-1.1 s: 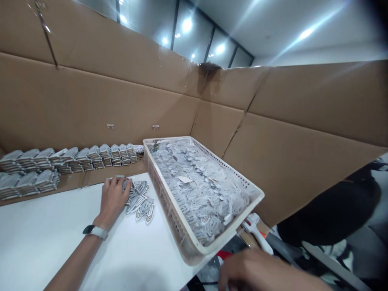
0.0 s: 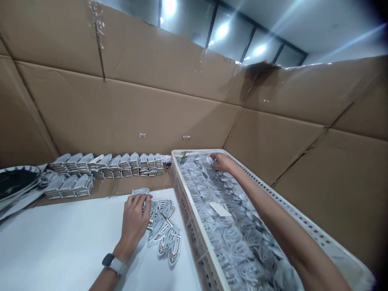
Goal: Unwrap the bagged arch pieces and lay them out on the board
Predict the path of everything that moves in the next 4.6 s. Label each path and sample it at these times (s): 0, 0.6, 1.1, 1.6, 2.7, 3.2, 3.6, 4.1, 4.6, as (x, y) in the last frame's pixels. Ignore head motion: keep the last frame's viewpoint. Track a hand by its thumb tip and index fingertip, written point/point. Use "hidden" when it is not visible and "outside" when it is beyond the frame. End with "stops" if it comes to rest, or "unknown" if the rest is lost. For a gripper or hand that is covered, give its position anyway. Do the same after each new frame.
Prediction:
bagged stack of white arch pieces: (210, 161) (193, 204) (193, 211) (183, 222) (142, 197) (142, 196) (133, 188) hidden hidden
bagged stack of white arch pieces: hidden hidden hidden hidden hidden hidden (209, 169) (200, 176) (195, 205)
left hand: (149, 199)/(152, 199) (195, 206)/(193, 199) (184, 202)/(188, 201) (174, 205)/(183, 200) (150, 199)/(143, 196) (149, 199)/(144, 193) (140, 186)/(139, 182) (189, 200)/(182, 179) (188, 205)/(184, 199)
right hand: (214, 166)/(210, 158) (193, 219)/(185, 199) (193, 199)/(195, 202) (191, 196)/(191, 200) unknown

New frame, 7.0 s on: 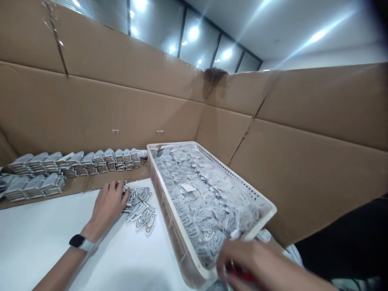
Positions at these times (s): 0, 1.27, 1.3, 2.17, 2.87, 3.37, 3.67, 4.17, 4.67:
bagged stack of white arch pieces: hidden (152, 177) (151, 178) (154, 190) (126, 185) (125, 186) (123, 187) (124, 190) (118, 184)
small clear plastic bag: hidden (152, 175) (151, 176) (154, 188) (224, 271) hidden hidden hidden hidden
left hand: (124, 193)/(126, 190) (152, 182)/(153, 173) (152, 182)/(153, 177) (152, 184)/(153, 179) (137, 182)/(131, 181) (132, 185)/(125, 181) (129, 187)/(122, 184) (127, 187)/(123, 186) (123, 181)/(122, 180)
right hand: (218, 245)/(216, 250) (156, 183)/(158, 188) (154, 183)/(159, 189) (157, 176)/(158, 181) (217, 243)/(221, 252) unknown

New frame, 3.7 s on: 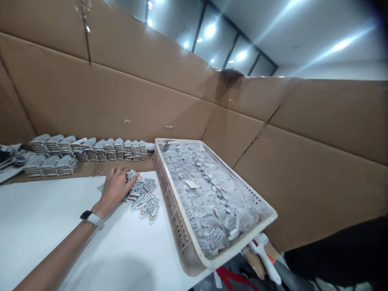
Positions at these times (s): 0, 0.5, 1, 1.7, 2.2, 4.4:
bagged stack of white arch pieces: hidden hidden (185, 152) (162, 164) (158, 173) (136, 174)
left hand: (137, 175)/(130, 172) (135, 176)/(130, 174) (132, 169)/(130, 169) (159, 169)/(157, 162) (162, 175)/(157, 163) (138, 174)/(137, 170)

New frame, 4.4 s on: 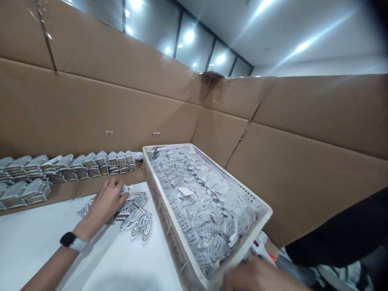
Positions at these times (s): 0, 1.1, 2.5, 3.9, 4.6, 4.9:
bagged stack of white arch pieces: hidden (165, 156) (147, 192) (110, 185) (110, 188) (114, 194)
left hand: (125, 190)/(124, 184) (147, 198)/(152, 196) (139, 185)/(148, 181) (117, 183)/(111, 179) (116, 185)/(112, 188) (114, 186)/(114, 190)
right hand: (217, 269)/(218, 274) (171, 154)/(171, 155) (152, 177)/(154, 182) unknown

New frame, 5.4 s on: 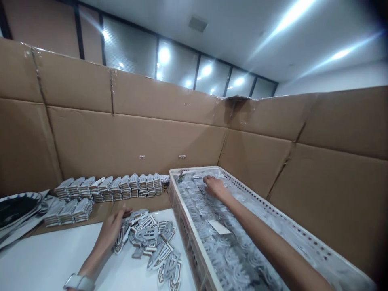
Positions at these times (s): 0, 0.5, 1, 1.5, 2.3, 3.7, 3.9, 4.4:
bagged stack of white arch pieces: (202, 182) (196, 179) (182, 214) (174, 216) (183, 245) (155, 220) hidden hidden
left hand: (126, 205)/(132, 212) (124, 197)/(129, 200) (179, 214)/(183, 210) (179, 221)/(176, 209) (180, 220)/(187, 218) (160, 217)/(159, 212) (159, 219)/(159, 213) (158, 221)/(159, 211)
right hand: (209, 186)/(205, 183) (201, 177)/(198, 176) (186, 201)/(186, 200) (189, 210)/(183, 202) (186, 214)/(189, 222) outside (235, 206)/(235, 207) (203, 174)/(201, 172)

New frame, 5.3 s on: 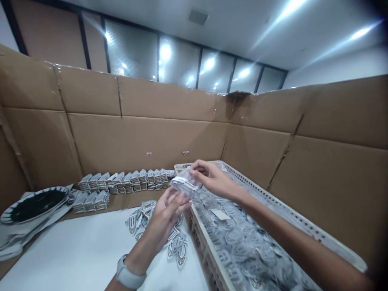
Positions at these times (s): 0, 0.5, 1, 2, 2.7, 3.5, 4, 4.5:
bagged stack of white arch pieces: (185, 184) (176, 207) (183, 207) (155, 201) (159, 204) hidden hidden hidden
bagged stack of white arch pieces: hidden hidden hidden hidden (299, 267) (291, 271) (271, 224) (193, 209)
left hand: (186, 192)/(182, 183) (179, 212)/(178, 198) (177, 196)/(181, 194) (161, 201)/(156, 194) (165, 205)/(159, 198) (164, 197)/(159, 190) (186, 203)/(186, 200) (183, 197)/(189, 194)
right hand: (190, 172)/(190, 175) (180, 207)/(174, 199) (182, 197)/(184, 200) outside (304, 257)/(302, 255) (290, 271)/(282, 265) (257, 226)/(259, 223) (190, 194)/(193, 197)

